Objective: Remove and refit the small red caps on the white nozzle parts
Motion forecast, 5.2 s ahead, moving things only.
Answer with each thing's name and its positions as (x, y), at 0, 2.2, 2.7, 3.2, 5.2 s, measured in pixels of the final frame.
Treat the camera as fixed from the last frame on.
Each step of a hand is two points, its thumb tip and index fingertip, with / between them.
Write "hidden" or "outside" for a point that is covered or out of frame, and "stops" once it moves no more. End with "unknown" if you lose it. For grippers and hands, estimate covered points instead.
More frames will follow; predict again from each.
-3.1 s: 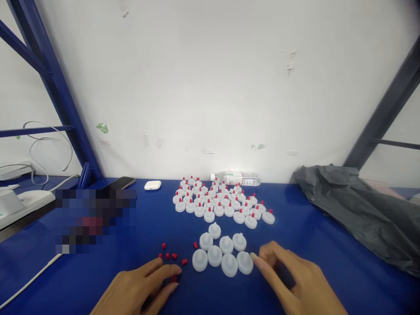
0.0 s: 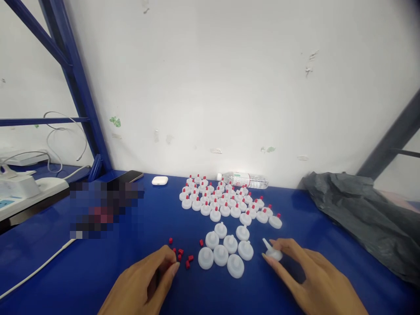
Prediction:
white nozzle part: (273, 253) (252, 248) stops
white nozzle part: (276, 221) hidden hidden (287, 244) (255, 233)
small red cap: (279, 215) hidden hidden hidden (168, 262)

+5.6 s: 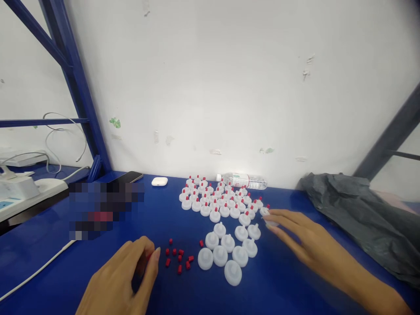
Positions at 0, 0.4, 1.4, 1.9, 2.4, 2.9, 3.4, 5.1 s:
white nozzle part: (271, 221) (260, 226) stops
white nozzle part: (264, 212) (264, 212) hidden hidden (274, 187) (278, 203) (282, 217) (357, 274)
small red cap: (268, 206) (268, 206) hidden hidden hidden (196, 216) hidden hidden
left hand: (160, 253)/(152, 260) (159, 253)/(158, 251) unknown
right hand: (275, 234)/(262, 218) (278, 225)/(267, 216) unknown

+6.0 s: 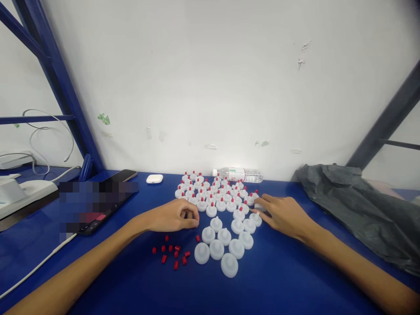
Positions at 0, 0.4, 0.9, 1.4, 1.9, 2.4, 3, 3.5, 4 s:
white nozzle part: (254, 197) (254, 197) (253, 196) (244, 196) (234, 207) (221, 221) (222, 226) (224, 227) (254, 185)
small red cap: (257, 192) (257, 192) (255, 192) (245, 189) (209, 221) hidden hidden (214, 224) hidden
left hand: (200, 225)/(196, 229) (201, 225)/(197, 229) (202, 219)/(197, 228) (197, 202)/(191, 212) (210, 226)/(204, 228) (220, 207)/(203, 225) (215, 217)/(205, 230) (218, 227)/(209, 235) (202, 200)/(187, 219)
right hand: (255, 209)/(257, 206) (257, 208)/(252, 198) (260, 199)/(248, 194) (252, 206)/(242, 199) (220, 237)/(219, 237) (230, 225)/(224, 228) (225, 233)/(224, 229) (227, 233)/(227, 228) (255, 191)/(251, 189)

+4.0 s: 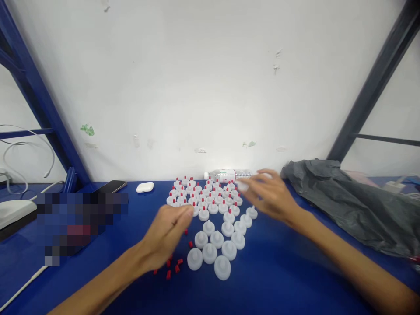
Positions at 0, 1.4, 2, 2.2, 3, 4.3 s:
white nozzle part: (242, 186) (240, 201) (236, 192) (230, 197) (220, 230) (245, 200)
small red cap: hidden (183, 225) hidden hidden (209, 225) (185, 227)
left hand: (191, 206)/(177, 226) (184, 227)/(177, 228) (190, 213)/(179, 227) (193, 216)/(185, 225) (205, 229)/(210, 224) (182, 214)/(190, 218)
right hand: (243, 192)/(239, 190) (241, 198)/(238, 204) (242, 192)/(233, 182) (230, 207)/(226, 193) (216, 249)/(212, 216) (239, 197)/(239, 197)

